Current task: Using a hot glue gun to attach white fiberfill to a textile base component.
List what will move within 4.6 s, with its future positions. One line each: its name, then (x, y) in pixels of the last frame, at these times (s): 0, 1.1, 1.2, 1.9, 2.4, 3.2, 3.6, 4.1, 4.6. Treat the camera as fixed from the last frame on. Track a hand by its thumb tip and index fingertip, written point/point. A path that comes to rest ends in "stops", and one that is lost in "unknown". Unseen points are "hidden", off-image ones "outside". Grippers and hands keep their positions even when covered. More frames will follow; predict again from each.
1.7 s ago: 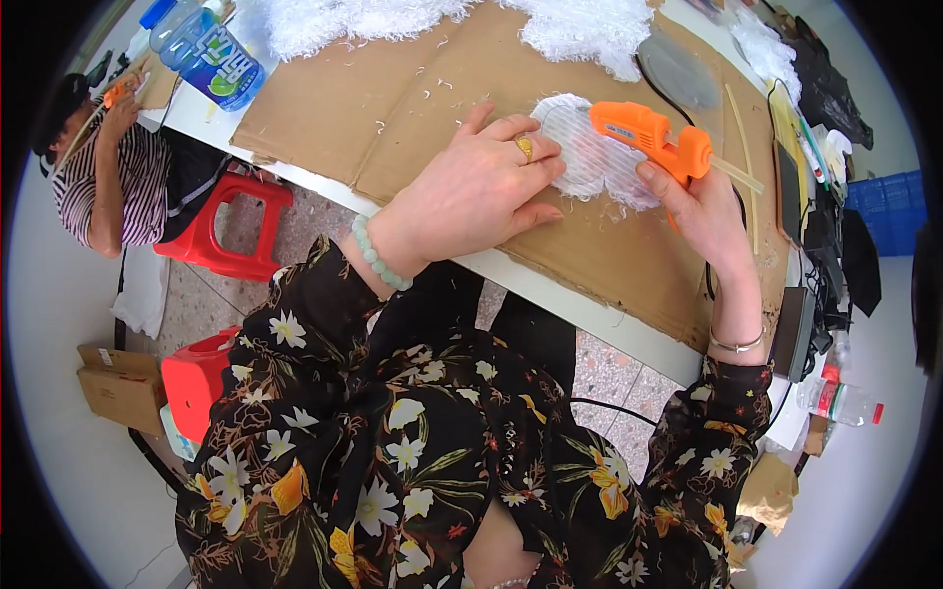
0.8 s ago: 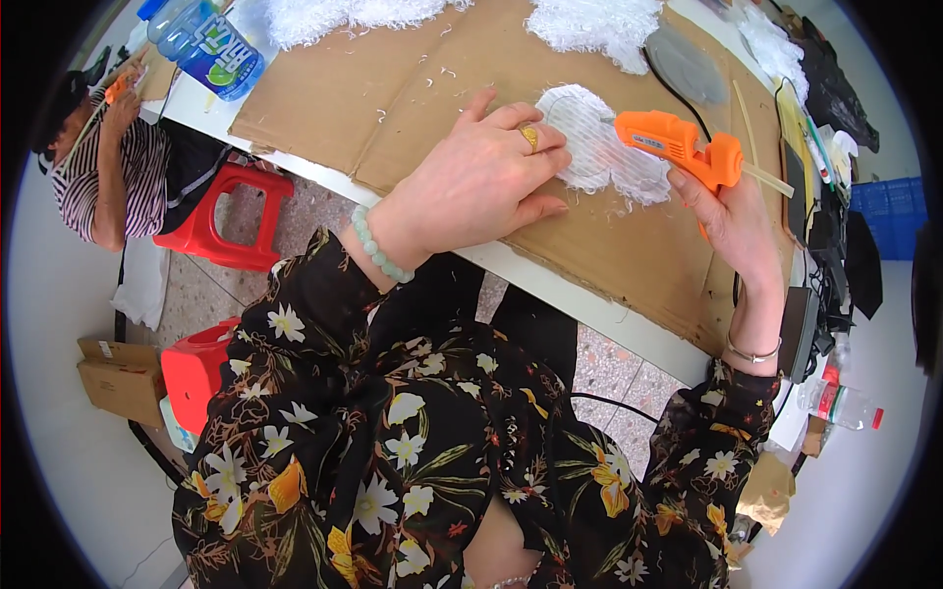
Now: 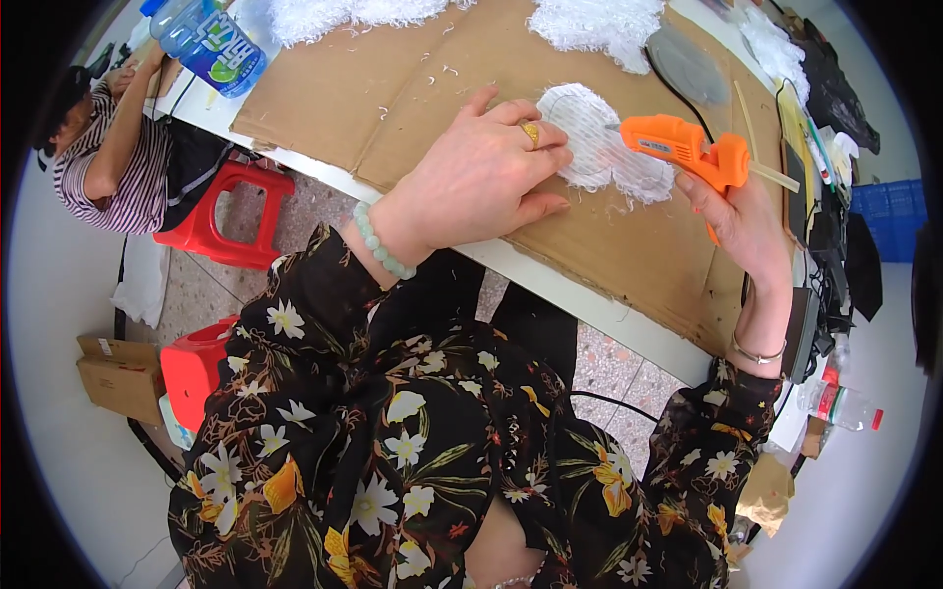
orange hot glue gun: (693, 153) (689, 145) (684, 141) (662, 131) (656, 128) (715, 131) (698, 142) (696, 145) (701, 156)
left hand: (558, 200)/(564, 159) (559, 200)/(565, 159) (558, 199)/(564, 159) (563, 203)/(566, 160) (562, 201)/(566, 158) (561, 197)/(567, 159) (570, 163)/(577, 133) (587, 93)/(594, 87) (561, 82)/(583, 93)
right hand: (682, 174)/(695, 172) (675, 169)/(688, 168) (672, 167)/(685, 165) (650, 156)/(663, 146) (643, 154)/(654, 142) (707, 126)/(678, 131) (685, 133)/(659, 128) (682, 137)/(654, 131) (686, 146)/(660, 138)

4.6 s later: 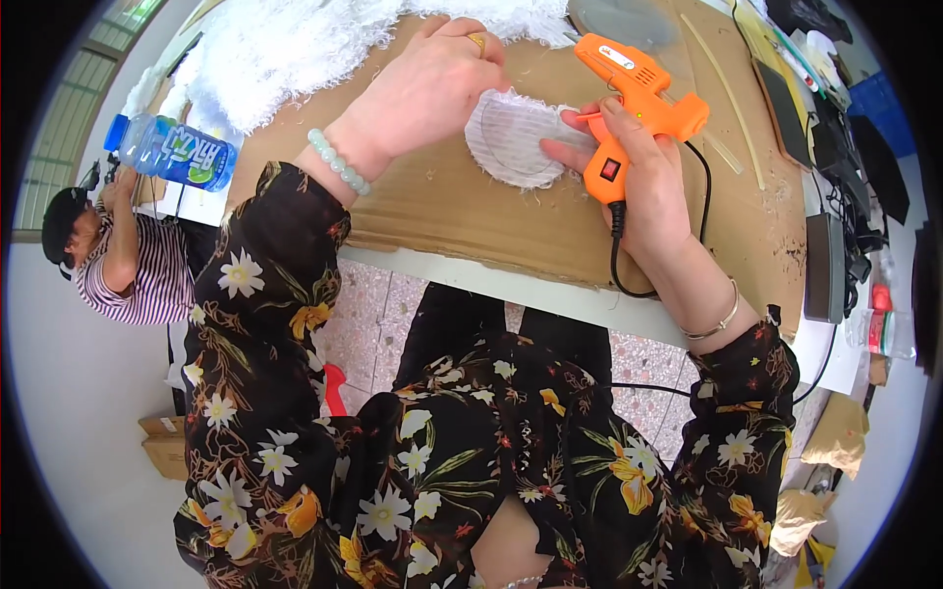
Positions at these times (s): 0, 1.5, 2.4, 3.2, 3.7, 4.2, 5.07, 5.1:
orange hot glue gun: (637, 100) (649, 144) (661, 146) (697, 162) (693, 165) (686, 160) (678, 167) (676, 165)
white fuzzy-edged fabric piece: (533, 141) (544, 150) (547, 152) (550, 155) (548, 158) (551, 163) stops
left hand: (473, 84)/(500, 86) (523, 100)/(529, 102) (527, 106)/(552, 108) (523, 112)/(554, 114) (518, 112)/(554, 114) (523, 119)/(549, 127) (528, 130)/(556, 135) (528, 130)/(556, 135)
right hand: (613, 97)/(588, 99) (626, 170)/(632, 169) (645, 167)/(656, 179) (679, 186)/(688, 174) (679, 189)/(688, 181) (668, 190)/(677, 180) (665, 191)/(669, 194) (662, 190)/(667, 192)

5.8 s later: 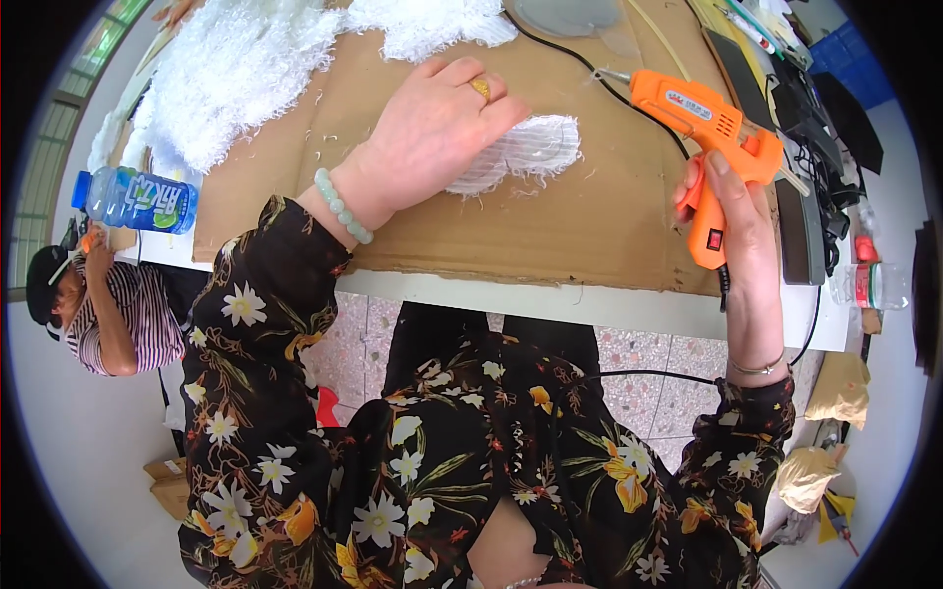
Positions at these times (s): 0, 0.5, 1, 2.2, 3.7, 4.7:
orange hot glue gun: (710, 135) (708, 144) (681, 167) (666, 156) stops
white fuzzy-edged fabric piece: (513, 152) (514, 152) (535, 148) (551, 142) (545, 143) (530, 139)
left hand: (482, 121)/(508, 113) (537, 125)/(539, 97) (532, 154)/(541, 126) (549, 149)/(566, 109) (528, 129)/(564, 101) (509, 131)/(537, 87)
right hand: (705, 153)/(684, 169) (719, 155)/(684, 175) (672, 185)/(655, 201) (650, 183)/(656, 185) (662, 186)/(665, 177) (656, 189)/(663, 179)

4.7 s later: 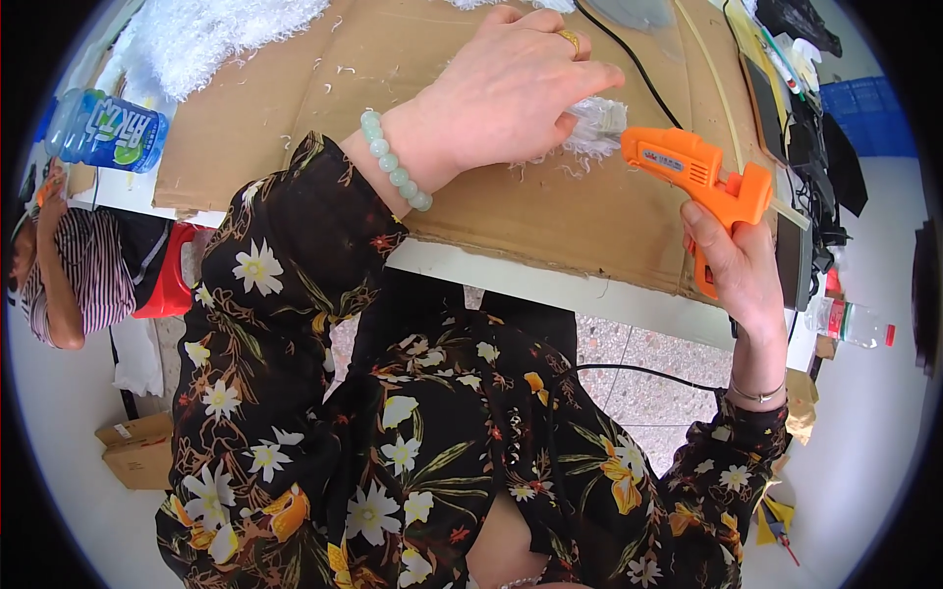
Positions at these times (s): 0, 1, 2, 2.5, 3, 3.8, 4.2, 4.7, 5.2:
orange hot glue gun: (704, 180) (700, 183) (683, 159) (678, 156) (688, 157) (693, 167) (689, 166) (695, 170) (675, 164)
white fuzzy-edged fabric piece: (582, 127) (553, 124) stops
left hand: (563, 112)/(604, 77) (542, 93)/(590, 46) stops
right hand: (687, 207)/(689, 196) (685, 216)/(687, 203) (668, 197)/(668, 189) (661, 193)/(665, 184) (669, 194)/(672, 190) (680, 201)/(681, 189) (668, 202)/(673, 185) (674, 208)/(679, 185) (660, 201)/(670, 181)

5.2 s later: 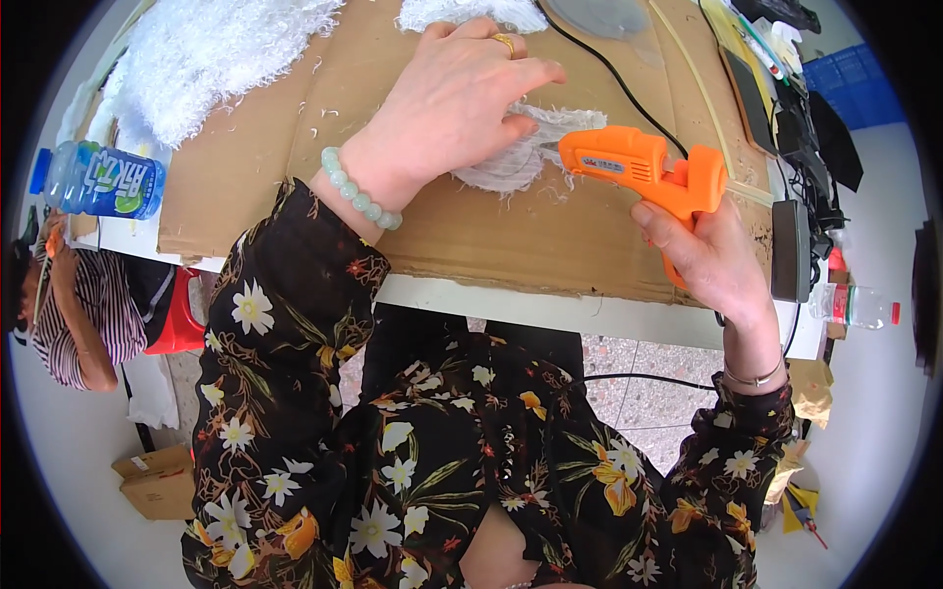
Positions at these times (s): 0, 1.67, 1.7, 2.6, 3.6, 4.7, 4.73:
orange hot glue gun: (651, 174) (699, 121) (698, 117) (707, 104) (664, 79) stops
white fuzzy-edged fabric piece: (530, 147) (551, 144) (552, 144) (540, 141) (570, 138) (535, 124) (534, 123)
left hand: (520, 115)/(555, 72) (550, 110)/(559, 97) (552, 110)/(560, 98) (527, 97)/(547, 97) (562, 181)/(571, 159) (505, 137)/(540, 132) (504, 138)/(539, 133)
right hand: (639, 212)/(648, 191) (697, 118)/(661, 114) (696, 114)/(660, 110) (705, 99)/(671, 94) (662, 66)/(628, 63) (648, 69)/(616, 62) (646, 72)/(615, 64)

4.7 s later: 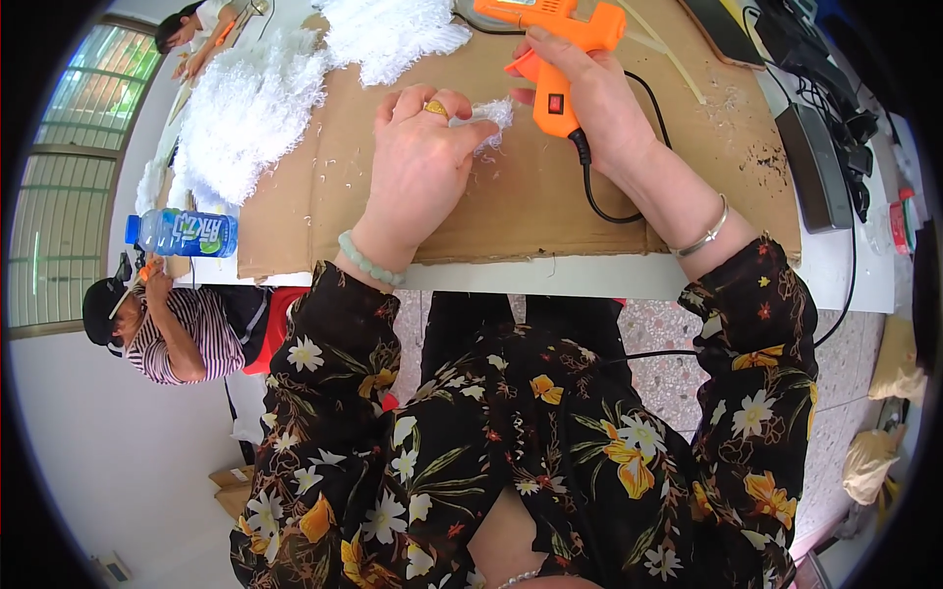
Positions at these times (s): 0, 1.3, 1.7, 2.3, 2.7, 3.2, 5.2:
orange hot glue gun: (561, 37) (535, 60) (534, 59) (546, 48) (555, 41) (535, 50) (560, 87)
white fuzzy-edged fabric piece: (483, 122) (446, 126) (463, 131) (452, 133) (445, 123) (436, 120) (436, 153)
left hand: (464, 143)/(490, 128) (470, 186)/(457, 143) (461, 150)/(460, 124) (436, 129)/(428, 110) (492, 193)/(486, 157) (483, 186)/(480, 156) (427, 203)/(429, 187)
right hand: (533, 35)/(520, 44) (522, 61)/(510, 72) (522, 61)/(509, 73) unknown

